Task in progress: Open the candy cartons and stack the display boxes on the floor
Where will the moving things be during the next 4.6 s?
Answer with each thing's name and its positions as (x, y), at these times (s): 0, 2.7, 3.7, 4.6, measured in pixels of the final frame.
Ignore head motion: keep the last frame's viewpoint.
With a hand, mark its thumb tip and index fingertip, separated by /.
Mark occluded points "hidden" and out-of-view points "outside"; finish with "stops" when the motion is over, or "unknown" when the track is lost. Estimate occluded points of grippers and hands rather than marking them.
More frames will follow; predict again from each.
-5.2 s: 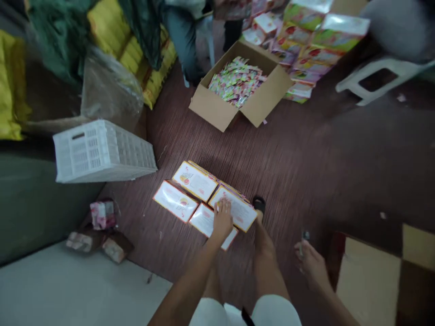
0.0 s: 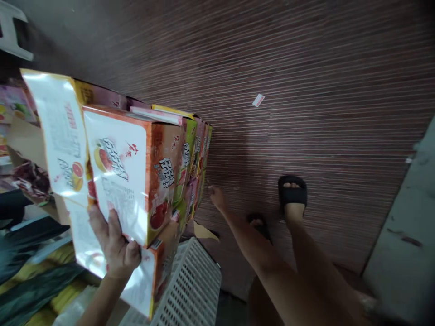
small box cutter: (211, 189) outside (42, 173) (20, 167)
left hand: (139, 239)/(111, 209) (127, 246)/(107, 216) (75, 265)/(37, 268) (59, 238)/(34, 233)
right hand: (208, 189)/(207, 192) outside/(186, 305) (31, 173)/(37, 162) (9, 162)/(15, 155)

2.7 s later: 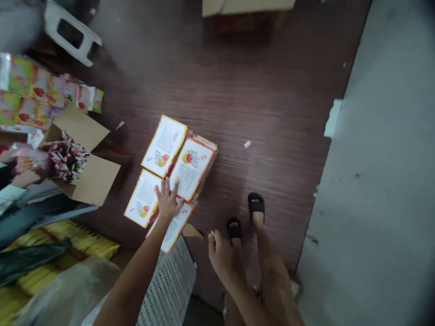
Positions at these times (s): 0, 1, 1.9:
small box cutter: (212, 235) (148, 154) (139, 149)
left hand: (184, 196)/(176, 181) (142, 207)/(123, 203) (130, 192)/(117, 186)
right hand: (208, 230)/(203, 230) (152, 153)/(149, 149) (141, 146)/(138, 143)

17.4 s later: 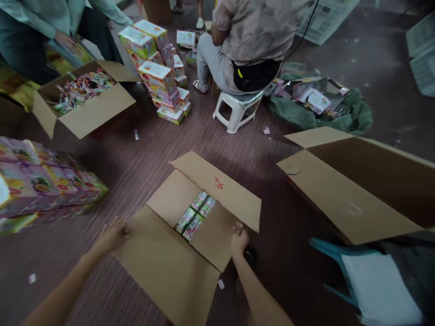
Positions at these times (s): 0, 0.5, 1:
brown cardboard candy carton: (192, 226) (203, 213) (200, 215)
small box cutter: (237, 228) (234, 195) hidden
left hand: (131, 233)/(131, 231) (168, 216)/(167, 216) (180, 220)/(163, 207)
right hand: (244, 223)/(238, 226) (239, 197)/(235, 190) (236, 178)/(244, 184)

